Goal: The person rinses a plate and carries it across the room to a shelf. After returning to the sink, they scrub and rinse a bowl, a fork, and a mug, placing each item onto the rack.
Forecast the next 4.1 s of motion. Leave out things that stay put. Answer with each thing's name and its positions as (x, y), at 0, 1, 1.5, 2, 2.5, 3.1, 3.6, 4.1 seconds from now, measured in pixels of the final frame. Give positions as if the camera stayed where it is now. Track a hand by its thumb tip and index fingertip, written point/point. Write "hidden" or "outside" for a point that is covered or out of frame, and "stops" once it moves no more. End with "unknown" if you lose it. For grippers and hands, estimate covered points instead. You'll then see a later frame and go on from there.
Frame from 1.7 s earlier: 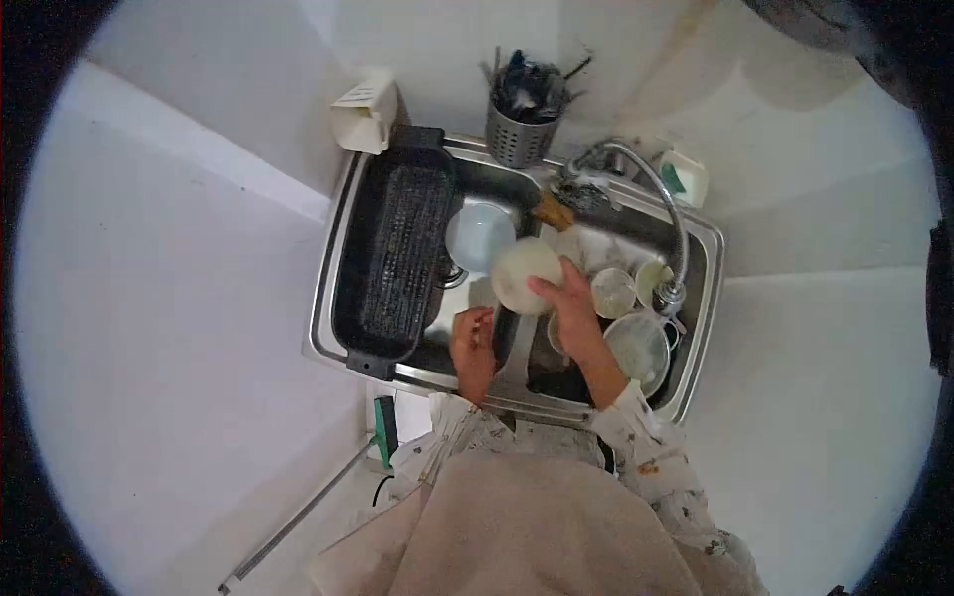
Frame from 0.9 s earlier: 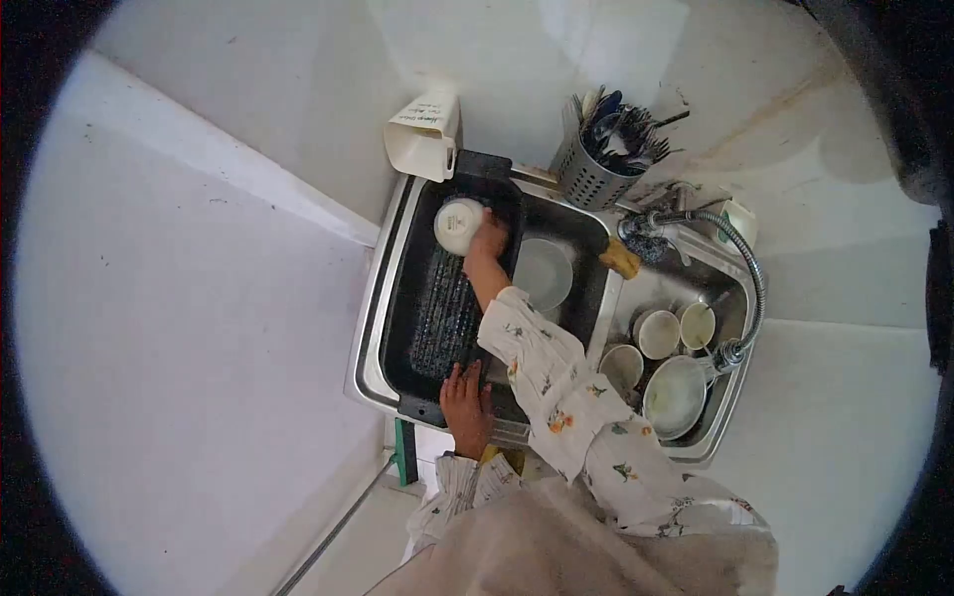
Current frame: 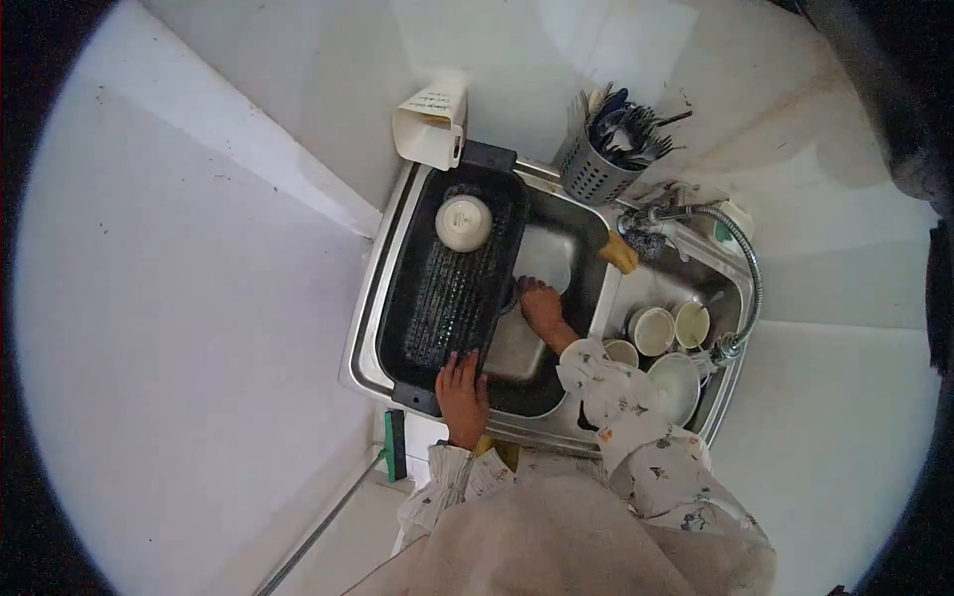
large white bowl with red mark: (543, 265) (469, 223) (472, 224) (477, 224) (542, 299) (690, 376) (684, 362) (652, 361)
left hand: (481, 371)/(473, 348) (450, 276)/(453, 267) (451, 253)/(460, 253) (450, 244)/(457, 236) (504, 314)/(503, 291) (685, 365)/(681, 361) (675, 353)/(669, 347) (618, 363)/(622, 351)
right hand: (526, 297)/(524, 276) (495, 220)/(489, 211) (478, 236)/(494, 221) (661, 339)/(655, 331) (700, 356)/(689, 346) (720, 378)/(717, 366) (692, 382)/(685, 376) (679, 374)/(668, 364)

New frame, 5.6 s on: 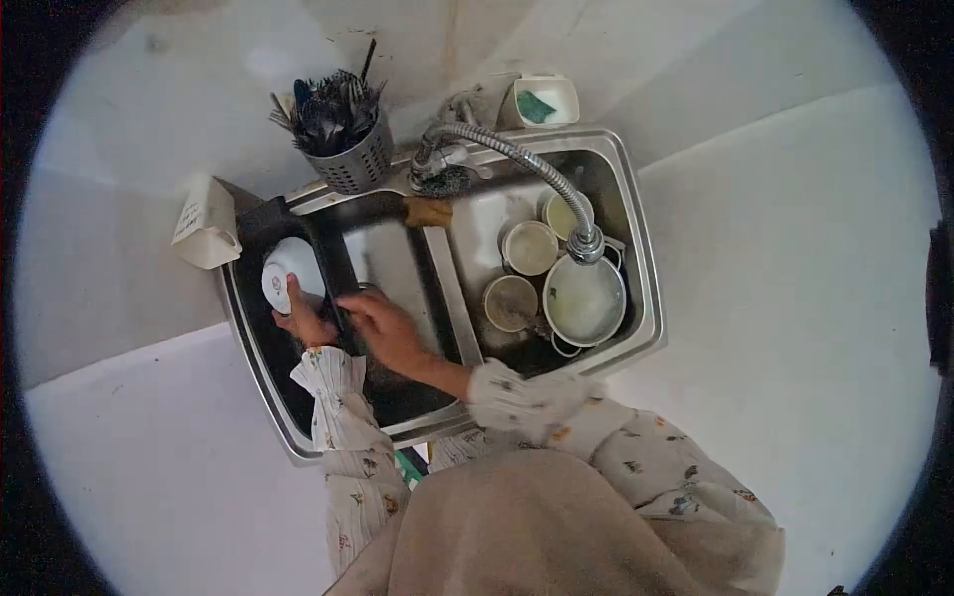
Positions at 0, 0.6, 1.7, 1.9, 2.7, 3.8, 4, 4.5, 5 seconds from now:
green and yellow sponge: (534, 106) (534, 106) (534, 106) (534, 106) (599, 254) (533, 305) (518, 295) (529, 310) (555, 107)
metal fork: hidden hidden (556, 314) (510, 319) (525, 306) (518, 311) (522, 319) (515, 293) (514, 310)
left hand: (292, 273)/(283, 295) (390, 316)/(360, 316) (544, 318)/(542, 324) (511, 330)/(519, 328) (529, 318)/(536, 317) (517, 323)/(526, 325) (520, 318)/(531, 325) (511, 306)/(515, 313) (501, 316)/(511, 314)
right hand: (355, 316)/(345, 297) (508, 304)/(504, 288) (583, 297)/(576, 291) (577, 128)/(578, 125) (585, 249)/(580, 248) (538, 288)/(530, 284) (516, 285)/(513, 287) (532, 311)/(543, 305) (559, 115)/(567, 103)

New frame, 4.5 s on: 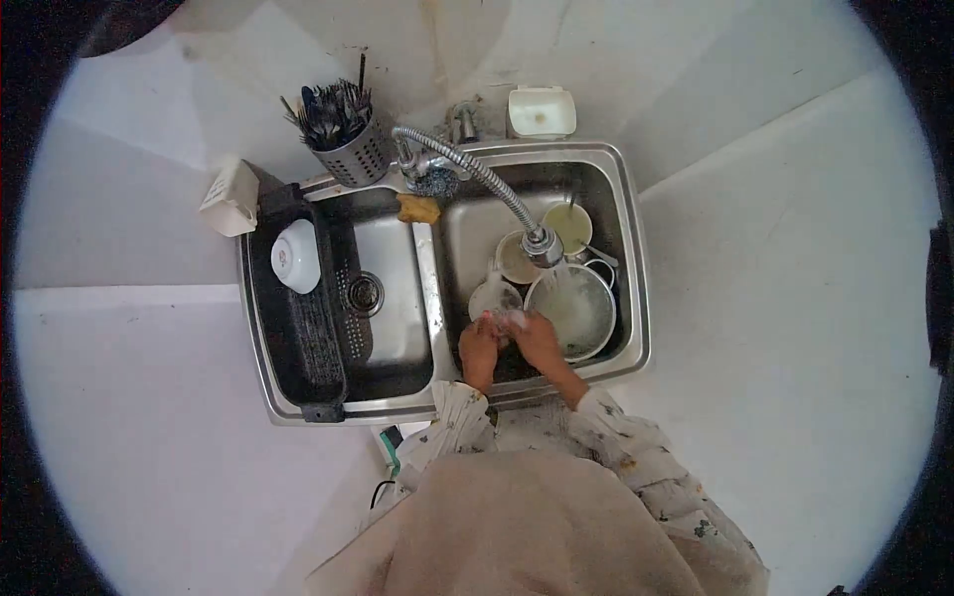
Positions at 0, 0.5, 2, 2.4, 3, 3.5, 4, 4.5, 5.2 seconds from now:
green and yellow sponge: (508, 320) (544, 118) (532, 121) (532, 121) (532, 121) (532, 121) (532, 121) (532, 121) (582, 213)
metal fork: (493, 299) (488, 315) hidden (293, 115) hidden hidden hidden hidden hidden
left hand: (486, 311)/(493, 321) (473, 319)/(486, 319) (514, 292)/(519, 287) (492, 308)/(491, 295) (478, 295)/(472, 274) (481, 301)/(472, 282) (513, 318)/(505, 314) (485, 319)/(482, 312) (485, 314)/(489, 312)
right hand: (505, 318)/(522, 315) (538, 122)/(552, 113) (504, 295)/(491, 281) (293, 97)/(294, 82) (600, 236)/(596, 233) (555, 300)/(556, 294) (559, 312)/(562, 296) (561, 134)/(564, 132) (590, 207)/(586, 196)

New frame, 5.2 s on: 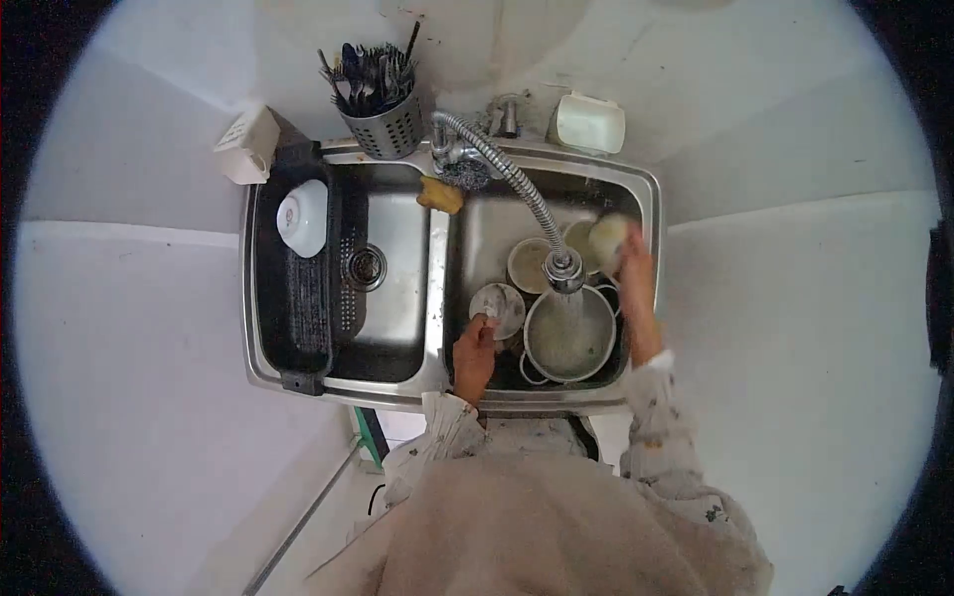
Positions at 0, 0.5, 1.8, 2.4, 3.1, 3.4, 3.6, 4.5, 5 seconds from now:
green and yellow sponge: (608, 238) (501, 319) (508, 307) (605, 284) (567, 119) stops
metal spoon: (490, 313) (488, 317) (491, 288) (483, 271) (545, 299) (555, 305) (564, 297) (577, 295) hidden
left hand: (488, 320)/(492, 318) (494, 325)/(493, 322) (493, 298)/(504, 290) (482, 278)/(491, 281) (554, 307)/(554, 306) (559, 314)/(552, 304) (563, 309)/(561, 296) (566, 304)/(569, 304) (504, 319)/(507, 308)
right hand: (618, 235)/(616, 221) (514, 324)/(511, 306) (500, 316)/(504, 305) (606, 281)/(599, 280) (555, 285)/(569, 263) (562, 284)/(566, 268) (574, 286)/(572, 273) (593, 297)/(591, 284) (484, 266)/(462, 237)

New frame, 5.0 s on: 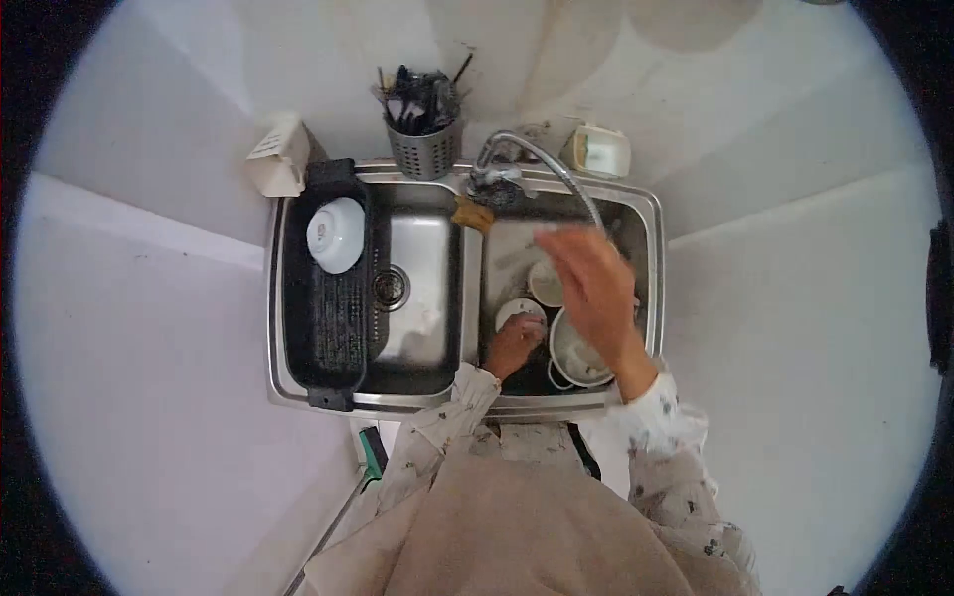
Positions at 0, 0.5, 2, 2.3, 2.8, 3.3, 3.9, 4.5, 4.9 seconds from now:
green and yellow sponge: (581, 149) (581, 149) (581, 149) (580, 149) (604, 291) (558, 317) (530, 314) (628, 290) (589, 153)
metal fork: hidden hidden (564, 327) (558, 321) (557, 317) (545, 332) (526, 327) (523, 297) (547, 315)
left hand: (535, 328)/(537, 318) (516, 328)/(518, 318) (564, 319)/(574, 324) (554, 323)/(562, 325) (555, 328)/(556, 332) (538, 342)/(536, 343) (528, 333)/(536, 336) (519, 321)/(524, 320) (545, 326)/(547, 325)
right hand: (558, 255)/(545, 229) (419, 85)/(423, 58) (633, 203)/(633, 206) (582, 149)/(588, 144) (604, 281)/(608, 271) (559, 308)/(561, 301) (539, 295)/(532, 300) (629, 275)/(632, 268) (606, 183)/(612, 173)

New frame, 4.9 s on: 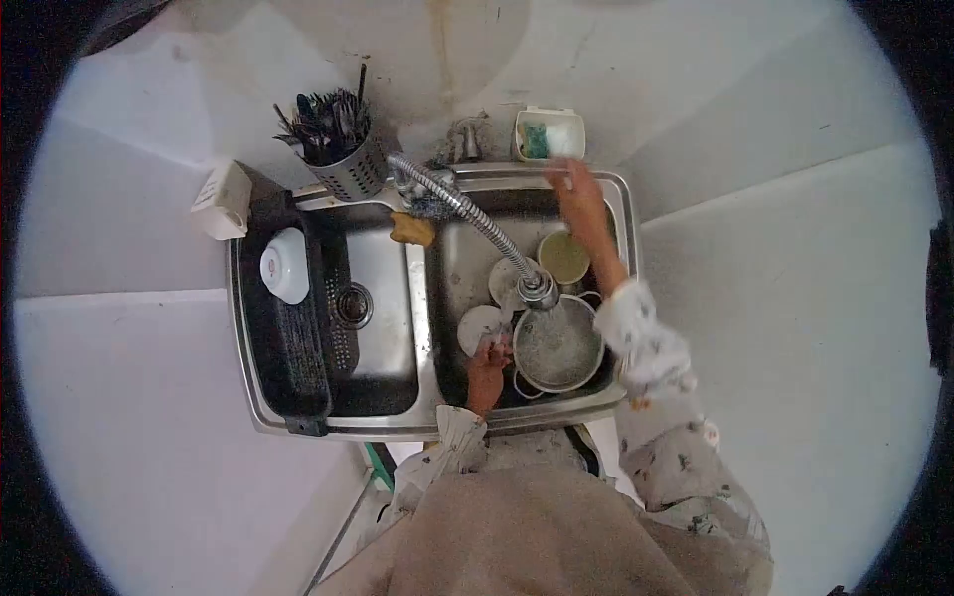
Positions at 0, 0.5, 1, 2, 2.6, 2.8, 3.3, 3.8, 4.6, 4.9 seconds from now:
metal fork: (502, 326) (540, 316) (545, 310) hidden hidden hidden hidden hidden hidden hidden
left hand: (500, 339)/(504, 336) (542, 317)/(542, 308) (550, 304)/(551, 294) (491, 343)/(492, 334) (465, 342)/(469, 332) (475, 331)/(476, 322) (505, 323)/(506, 312) (534, 320)/(533, 318) (552, 320)/(554, 326) (540, 328)/(544, 326)
right hand: (545, 177)/(554, 163) (546, 292)/(545, 276) (549, 303)/(554, 296) (454, 316)/(425, 282) (337, 129)/(339, 99) (617, 199)/(611, 189) (563, 254)/(560, 248) (568, 259)/(568, 248) (583, 260)/(586, 255) (548, 257)/(556, 250)

